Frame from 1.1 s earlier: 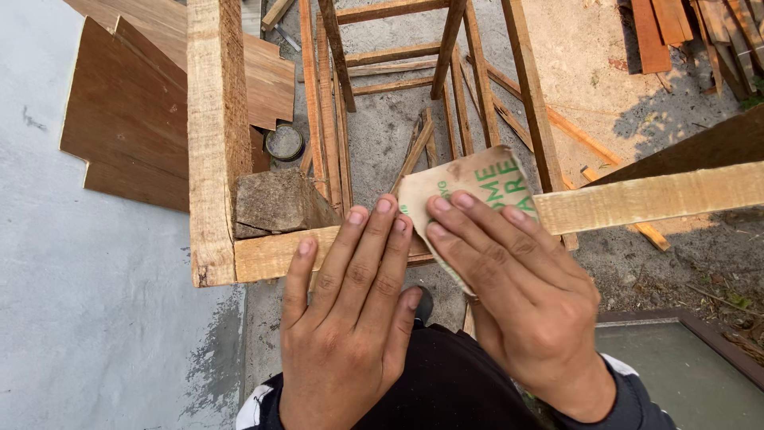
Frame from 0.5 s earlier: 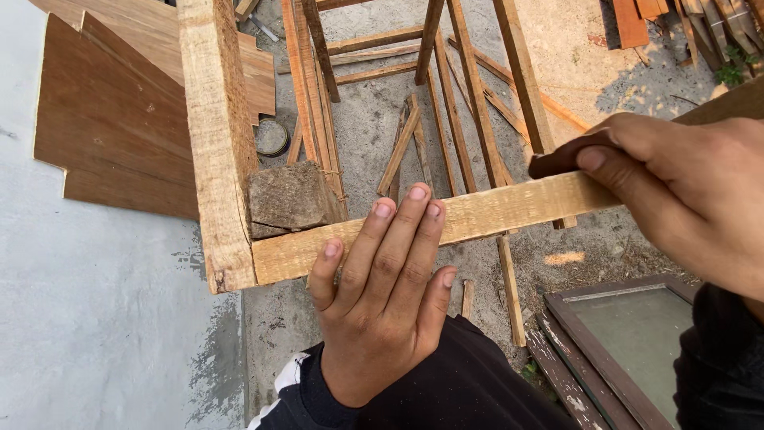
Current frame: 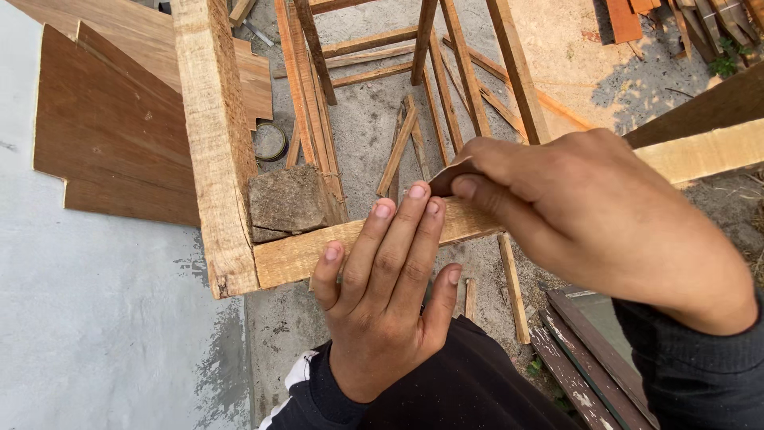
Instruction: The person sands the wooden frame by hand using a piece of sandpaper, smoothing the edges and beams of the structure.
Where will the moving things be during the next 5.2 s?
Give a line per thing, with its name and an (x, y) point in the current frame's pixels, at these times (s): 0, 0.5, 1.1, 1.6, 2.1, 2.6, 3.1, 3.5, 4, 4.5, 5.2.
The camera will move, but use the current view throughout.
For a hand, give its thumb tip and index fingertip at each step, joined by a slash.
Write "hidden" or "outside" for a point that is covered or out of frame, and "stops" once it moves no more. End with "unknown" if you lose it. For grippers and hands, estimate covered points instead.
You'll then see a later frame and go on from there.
folded sandpaper with green lettering: (454, 177) (468, 174) (496, 178) (499, 176) (492, 183) (560, 162) (517, 198) (520, 197) (615, 169) (698, 137) (621, 159)
left hand: (458, 261)/(439, 209) (477, 301)/(419, 204) (479, 285)/(426, 181) (484, 286)/(433, 180) (489, 272)/(438, 178) (493, 287)/(449, 185) (472, 264)/(448, 183) (483, 269)/(453, 186) (524, 300)/(484, 192) (562, 277)/(523, 183) (569, 282)/(542, 183)
right hand: (471, 196)/(486, 191) (467, 241)/(449, 202) (460, 253)/(447, 189) (505, 228)/(475, 173) (479, 233)/(467, 200) (544, 184)/(533, 163) (486, 252)/(483, 227) (498, 243)/(491, 217) (594, 194)/(580, 170) (667, 173)/(658, 137) (652, 176)/(633, 148)

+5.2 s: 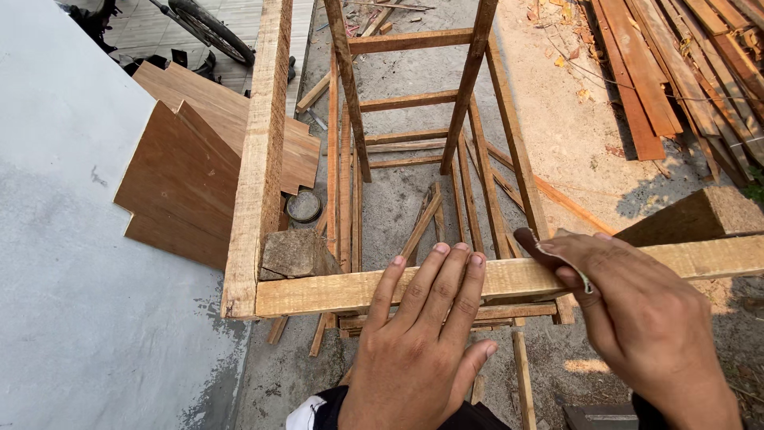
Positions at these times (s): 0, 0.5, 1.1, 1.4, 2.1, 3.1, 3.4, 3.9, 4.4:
folded sandpaper with green lettering: (547, 253) (528, 248) (511, 254) (565, 250) (596, 244) (523, 252) (620, 249) (616, 255) (519, 260)
left hand: (497, 352)/(474, 265) (493, 341)/(468, 256) (492, 343)/(470, 259) (490, 346)/(468, 262) (494, 342)/(473, 261) (508, 321)/(472, 239) (515, 310)/(474, 254) (542, 338)/(510, 256) (438, 346)/(400, 269)
right hand: (570, 271)/(556, 246) (541, 256)/(552, 255) (536, 269)/(541, 269) (575, 254)/(563, 258) (617, 256)/(606, 257) (562, 269)/(543, 251) (654, 267)/(621, 241) (616, 300)/(591, 247) (498, 308)/(479, 258)

